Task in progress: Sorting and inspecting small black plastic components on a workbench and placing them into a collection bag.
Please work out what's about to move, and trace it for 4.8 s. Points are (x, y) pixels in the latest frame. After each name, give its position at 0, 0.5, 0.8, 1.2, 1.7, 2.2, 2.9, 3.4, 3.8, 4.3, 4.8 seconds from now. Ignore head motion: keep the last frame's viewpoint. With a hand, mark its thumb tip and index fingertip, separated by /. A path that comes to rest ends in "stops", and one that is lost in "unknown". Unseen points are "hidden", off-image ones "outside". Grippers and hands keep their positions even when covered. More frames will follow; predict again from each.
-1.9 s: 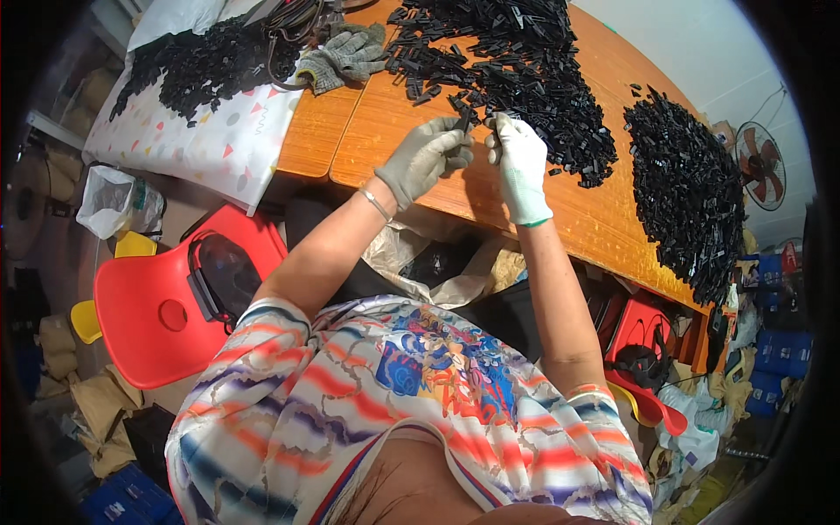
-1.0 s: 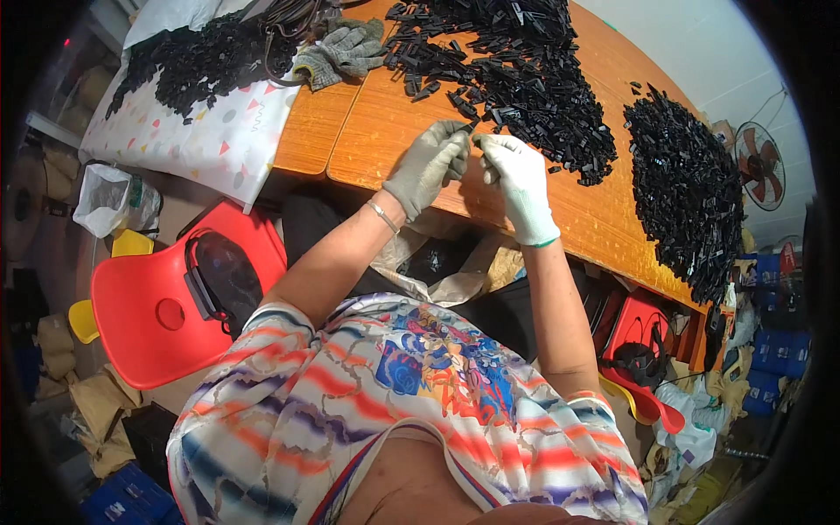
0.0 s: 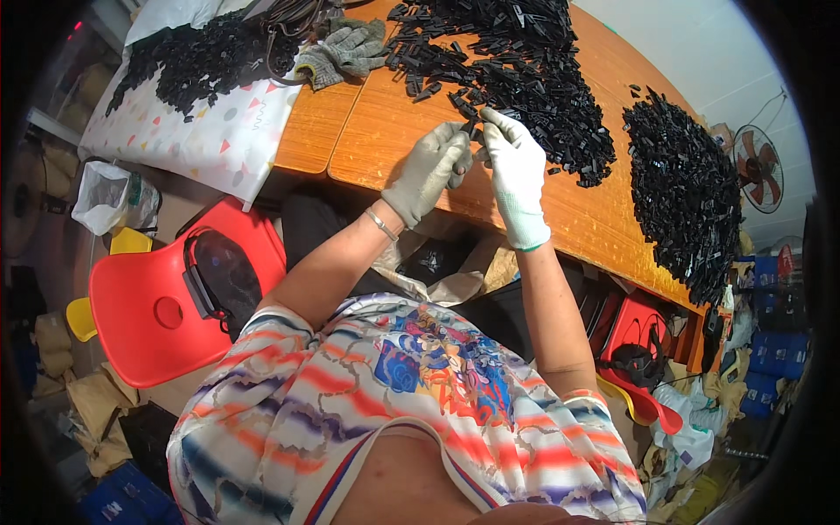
black plastic clip part: (469, 127) (471, 129) (479, 130) (487, 132) (478, 166) hidden hidden hidden hidden hidden hidden
left hand: (463, 135)/(474, 140) (468, 137)/(475, 145) (462, 130)/(474, 149) (480, 132)/(482, 150) (464, 181)/(479, 170) (445, 133)/(453, 117) (452, 101)/(446, 99) (464, 95)/(452, 92) (475, 105)/(459, 101) (472, 110)/(468, 98) (477, 110)/(484, 110)
right hand: (490, 127)/(483, 116) (481, 129)/(478, 120) (470, 137)/(476, 135) (495, 128)/(489, 128) (470, 172)/(465, 186) (482, 126)/(481, 126) (479, 107)/(479, 105) (475, 105)/(476, 108) (491, 116)/(490, 116) (501, 107)/(495, 111) (496, 111)/(494, 99)

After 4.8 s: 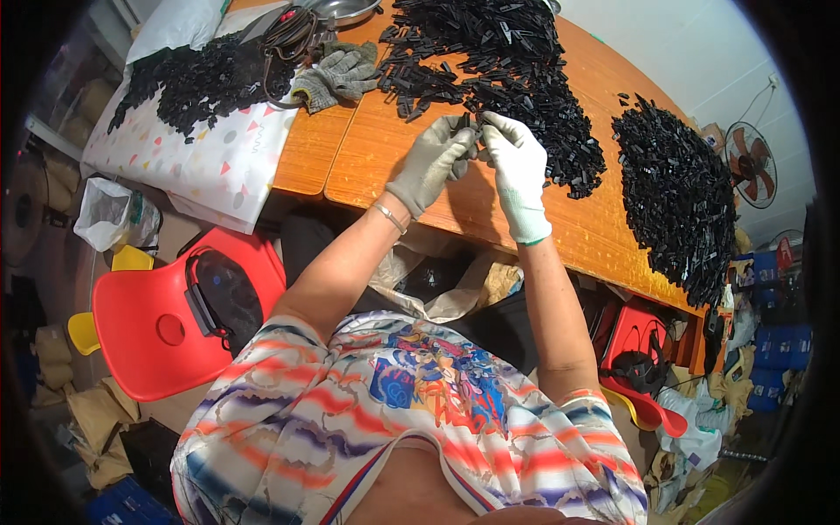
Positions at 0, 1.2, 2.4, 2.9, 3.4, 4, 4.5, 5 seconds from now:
black plastic clip part: (466, 123) (452, 145) (465, 173) hidden hidden hidden hidden hidden
black plastic clip part: hidden hidden hidden hidden (482, 123) (455, 128) (464, 131) (468, 137)
left hand: (467, 128)/(474, 129) (447, 148)/(456, 153) (459, 178)/(466, 195) (418, 259)/(425, 239) (486, 128)/(472, 117) (453, 113)/(467, 119) (456, 130)/(466, 141) (461, 138)/(467, 148)
right hand: (485, 129)/(483, 118) (456, 150)/(459, 143) (477, 176)/(468, 174) (456, 170)/(460, 172) (467, 167)/(473, 166) (480, 168)/(475, 161) (483, 126)/(482, 117) (471, 139)/(478, 131)

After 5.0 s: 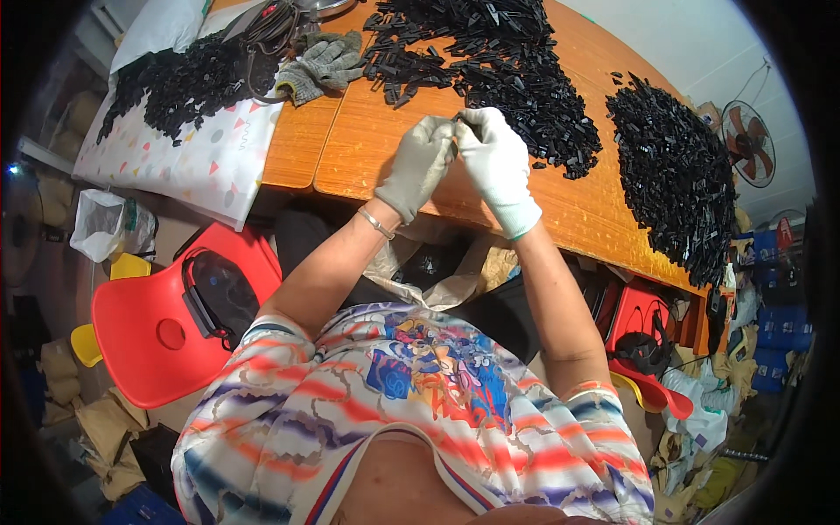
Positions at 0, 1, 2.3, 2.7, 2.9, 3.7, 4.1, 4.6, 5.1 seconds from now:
black plastic clip part: (458, 121) (463, 145) hidden hidden hidden hidden hidden hidden hidden
black plastic clip part: hidden hidden (423, 119) (424, 131) (431, 132) (463, 133) (453, 128) (454, 131) (449, 146)
left hand: (450, 123)/(458, 132) (449, 149)/(454, 156) (406, 116)/(407, 110) (415, 117)/(408, 113) (432, 119)/(427, 118) (463, 137)/(468, 131) (447, 130)/(457, 138) (450, 135)/(455, 140) (444, 141)/(453, 150)
right hand: (461, 123)/(468, 114) (484, 145)/(470, 145) (460, 153)/(458, 152) (455, 159)/(451, 166) (457, 171)/(452, 175) (480, 133)/(474, 125) (471, 128)/(468, 119) (463, 130)/(463, 121) (451, 149)/(456, 146)

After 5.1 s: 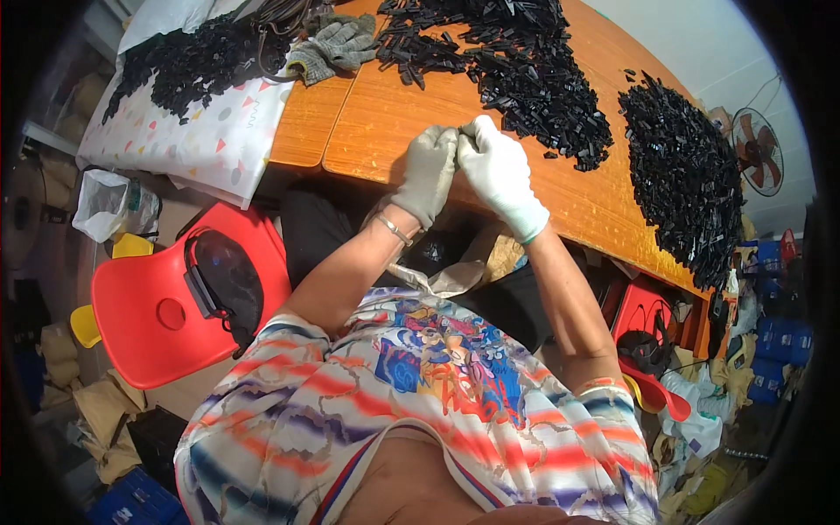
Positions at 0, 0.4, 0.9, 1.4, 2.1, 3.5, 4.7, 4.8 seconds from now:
black plastic clip part: hidden hidden hidden hidden (418, 96) (448, 114) (482, 112) (470, 116)
left hand: (456, 126)/(465, 136) (465, 131)/(469, 135) (448, 184)/(453, 172) (404, 100)/(413, 92) (416, 102)/(408, 99) (443, 120)/(448, 126) (475, 113)/(478, 125) (462, 120)/(466, 127)
right hand: (463, 134)/(468, 132) (496, 123)/(487, 129) (457, 175)/(460, 192) (498, 124)/(505, 120) (493, 134)/(495, 131) (462, 112)/(461, 105) (492, 108)/(486, 110) (494, 111)/(484, 120)

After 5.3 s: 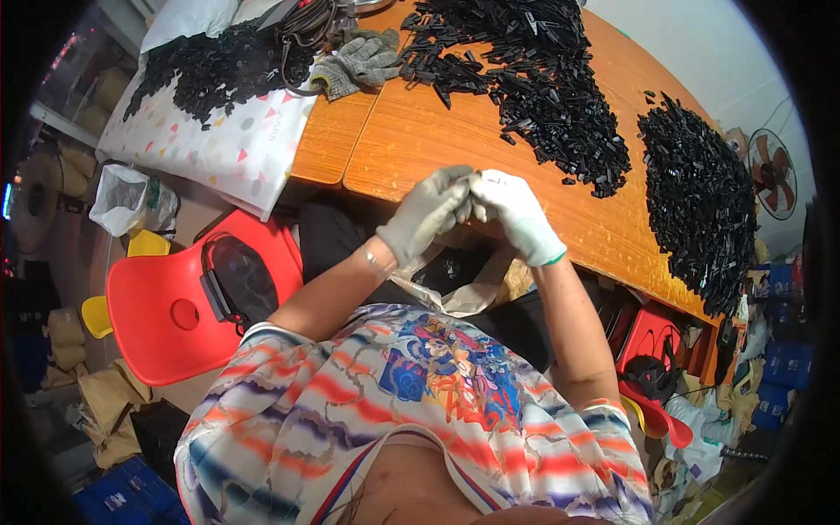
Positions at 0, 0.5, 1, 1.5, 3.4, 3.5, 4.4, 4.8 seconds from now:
black plastic clip part: hidden hidden hidden (417, 85) (464, 131) (464, 133) (476, 136) (459, 201)
left hand: (470, 186)/(478, 179) (429, 97)/(432, 82) (437, 90)/(438, 84) (442, 92)/(435, 78) (461, 125)/(468, 135) (462, 125)/(469, 139) (463, 135)/(483, 144) (452, 207)/(466, 202)
right hand: (479, 183)/(476, 197) (510, 141)/(509, 133) (498, 143)/(496, 142) (502, 154)/(500, 146) (467, 132)/(473, 132) (468, 134)/(475, 134) (490, 130)/(480, 136) (469, 201)/(467, 207)

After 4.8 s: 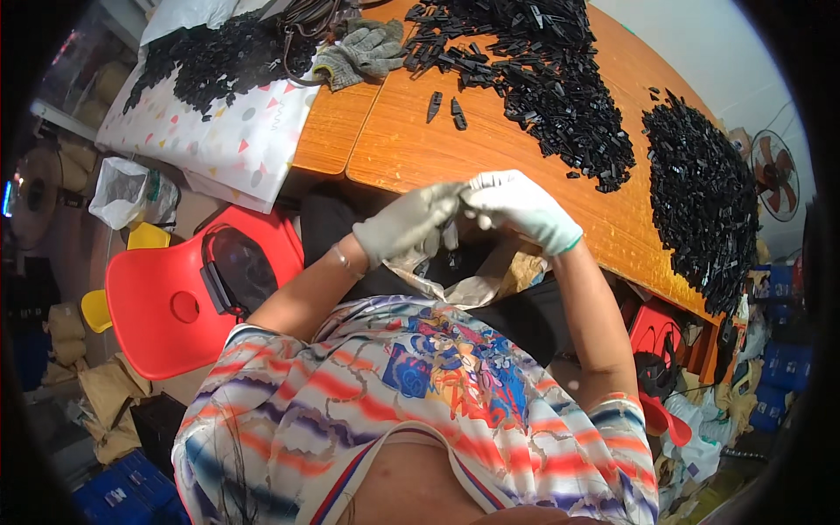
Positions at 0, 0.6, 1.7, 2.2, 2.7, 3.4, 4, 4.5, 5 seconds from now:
black plastic clip part: (433, 106) hidden (446, 144) (455, 136) (459, 137) (462, 125) (478, 145) (491, 161) hidden
left hand: (456, 197)/(469, 192) (451, 109)/(440, 102) (436, 134)/(436, 133) (440, 138)/(441, 125) (453, 130)/(474, 131) (455, 127)/(463, 133) (442, 141)/(451, 154) (480, 153)/(486, 155) (489, 200)/(501, 198)
right hand: (473, 192)/(471, 197) (518, 114)/(519, 116) (507, 130)/(505, 129) (518, 130)/(517, 125) (487, 122)/(479, 122) (477, 118)/(474, 112) (452, 151)/(455, 146) (516, 157)/(502, 155) (497, 193)/(489, 197)

